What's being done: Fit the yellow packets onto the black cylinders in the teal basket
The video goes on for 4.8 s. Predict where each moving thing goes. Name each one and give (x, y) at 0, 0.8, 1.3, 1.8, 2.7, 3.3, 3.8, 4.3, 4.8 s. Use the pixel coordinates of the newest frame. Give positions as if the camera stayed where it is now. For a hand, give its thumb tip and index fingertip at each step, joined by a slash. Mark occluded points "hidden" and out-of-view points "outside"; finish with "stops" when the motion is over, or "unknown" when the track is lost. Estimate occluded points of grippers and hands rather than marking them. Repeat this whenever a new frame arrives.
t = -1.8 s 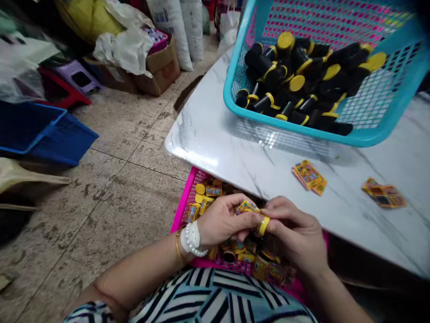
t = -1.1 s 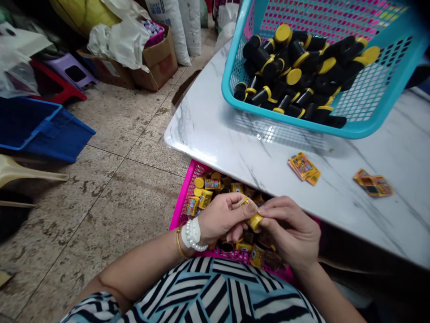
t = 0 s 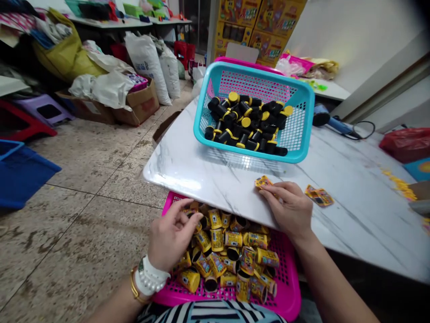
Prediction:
yellow printed packet: (263, 183) (239, 200) (235, 202) (230, 205) (226, 198) (209, 185) (204, 157) (226, 146) (230, 144)
black cylinder with yellow lid: hidden hidden hidden hidden hidden hidden (233, 134) (244, 150) (246, 145)
left hand: (200, 215)/(195, 203) (219, 200)/(222, 208) (223, 204)/(225, 211) (226, 207)/(227, 208) (223, 205)/(226, 200) (211, 183)/(209, 196) (203, 159)/(205, 163) (225, 143)/(222, 151) (230, 137)/(225, 149)
right hand: (263, 190)/(261, 187) (241, 194)/(246, 214) (239, 198)/(241, 215) (233, 204)/(240, 222) (230, 205)/(234, 220) (231, 149)/(224, 151) (234, 142)/(226, 128) (245, 151)/(236, 138) (248, 149)/(240, 136)

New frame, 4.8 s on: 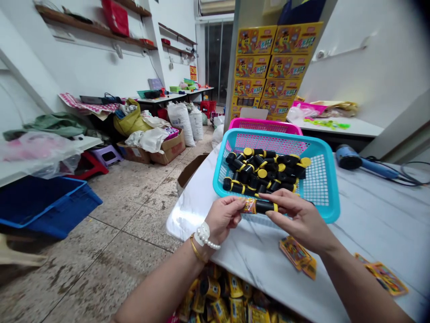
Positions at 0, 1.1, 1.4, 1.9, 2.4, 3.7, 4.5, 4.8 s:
yellow printed packet: (249, 206) (246, 213) (246, 208) (249, 204) (249, 209) (284, 192) (280, 193) (286, 199)
black cylinder with yellow lid: (265, 206) (258, 217) (262, 211) (259, 206) (254, 210) (287, 193) (282, 193) (289, 200)
left hand: (249, 199)/(245, 207) (244, 211)/(246, 216) (234, 206)/(234, 201) (267, 205)/(260, 204) (258, 211)/(254, 205) (289, 176)/(282, 194) (286, 180)/(283, 194) (279, 168)/(287, 191)
right hand: (268, 212)/(259, 197) (260, 215)/(249, 206) (263, 215)/(257, 206) (262, 215)/(260, 206) (258, 219)/(258, 203) (293, 195)/(291, 190) (287, 196)/(286, 187) (300, 214)/(304, 207)

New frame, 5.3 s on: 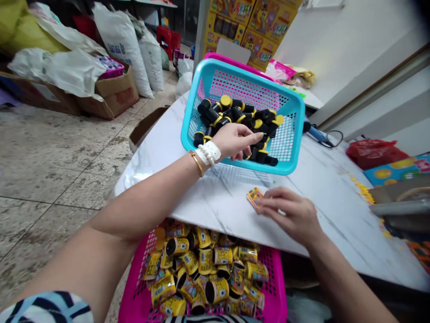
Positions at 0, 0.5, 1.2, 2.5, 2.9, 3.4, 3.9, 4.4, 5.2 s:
yellow printed packet: (255, 196) (272, 159) (272, 144) (245, 130) (246, 134) (248, 136) (248, 136) (252, 136) (253, 136)
black cylinder with yellow lid: hidden hidden hidden (249, 149) (264, 143) (264, 139) (262, 141) (264, 139) (268, 144)
left hand: (271, 134)/(256, 145) (280, 147)/(259, 162) (265, 135)/(262, 146) (246, 125)/(241, 129) (246, 128)/(246, 130) (247, 129)/(246, 133) (250, 130)/(246, 135) (252, 128)/(251, 136) (270, 140)/(258, 143)
right hand: (259, 211)/(252, 206) (276, 167)/(275, 164) (278, 140)/(268, 154) (251, 154)/(253, 152) (264, 147)/(261, 139) (265, 141)/(263, 133) (262, 142)/(263, 136) (265, 138)/(262, 133) (268, 151)/(274, 126)

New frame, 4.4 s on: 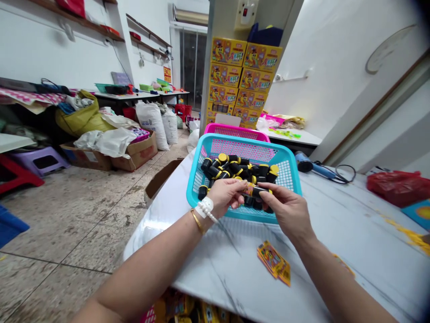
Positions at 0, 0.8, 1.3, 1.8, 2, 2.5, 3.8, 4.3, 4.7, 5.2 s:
yellow printed packet: (249, 189) (249, 191) (258, 197) (255, 198) (255, 195) (258, 199) hidden hidden hidden hidden
black cylinder with yellow lid: (261, 192) (264, 198) (269, 199) (260, 199) (259, 196) (260, 201) hidden hidden hidden hidden
yellow printed packet: hidden hidden hidden hidden hidden hidden (269, 205) (264, 195) (265, 196) (267, 195)
left hand: (248, 183)/(248, 189) (263, 196)/(256, 196) (262, 193)/(255, 193) (270, 209)/(265, 200) (266, 196)/(266, 187) (263, 193)/(253, 205) (276, 207)/(265, 213) (258, 189)/(255, 200) (264, 199)/(262, 198) (257, 187)/(255, 192)
right hand: (261, 192)/(259, 185) (265, 204)/(266, 182) (267, 206)/(266, 193) (263, 208)/(264, 198) (264, 203)/(263, 195) (265, 204)/(260, 193) (275, 210)/(273, 205) (270, 193)/(268, 206) (266, 199)/(263, 210) (271, 196)/(267, 205)

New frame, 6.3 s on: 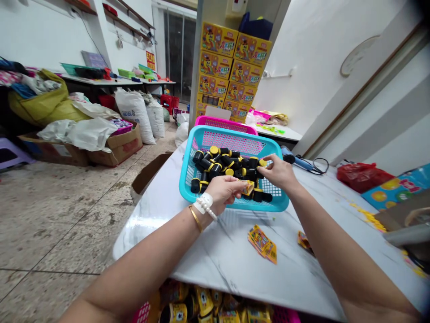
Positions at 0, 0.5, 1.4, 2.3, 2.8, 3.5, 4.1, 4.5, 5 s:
yellow printed packet: (248, 188) (253, 189) (257, 196) (253, 189) (250, 189) (255, 191) stops
black cylinder with yellow lid: (262, 167) (263, 202) (268, 206) (267, 191) (267, 192) (269, 195) (261, 195) (259, 195) (257, 194)
left hand: (251, 184)/(242, 187) (254, 185)/(251, 187) (258, 191)/(252, 197) (250, 183)/(251, 186) (247, 182)/(245, 189) (253, 180)/(251, 190) (265, 194)/(258, 189) (266, 197)/(260, 193) (260, 191)/(257, 184)
right hand: (259, 167)/(262, 161) (265, 196)/(258, 193) (268, 197)/(261, 197) (271, 194)/(275, 186) (269, 197)/(274, 190) (270, 199)/(276, 192) (262, 203)/(265, 191) (262, 203)/(264, 193) (260, 200)/(261, 192)

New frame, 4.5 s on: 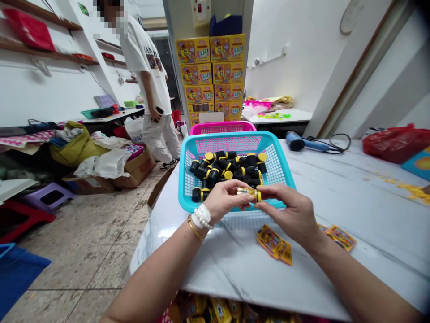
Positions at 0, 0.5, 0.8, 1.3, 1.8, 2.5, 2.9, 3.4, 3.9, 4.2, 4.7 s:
yellow printed packet: (249, 195) (250, 194) (251, 199) (255, 204) (253, 210) hidden hidden hidden hidden hidden hidden
black cylinder with yellow lid: (253, 196) (253, 194) (253, 199) (256, 205) (255, 211) hidden hidden hidden hidden hidden hidden
yellow printed packet: hidden hidden hidden hidden hidden (266, 236) (248, 193) (252, 189) (248, 195) (253, 190) (241, 188)
left hand: (259, 198)/(255, 193) (254, 191)/(254, 184) (251, 186)/(247, 201) (257, 189)/(250, 205) (254, 184)/(252, 207) (254, 187)/(246, 202) (251, 190)/(247, 198) (244, 183)/(246, 194) (245, 184)/(237, 179) (253, 187)/(251, 194) (242, 181)/(238, 187)
right hand: (258, 204)/(258, 193) (256, 200)/(258, 192) (257, 194)/(256, 201) (258, 207)/(258, 195) (266, 221)/(265, 214) (270, 229)/(268, 232) (253, 191)/(254, 178) (259, 184)/(262, 199) (253, 194)/(253, 202) (258, 192)/(257, 200) (265, 185)/(270, 183)

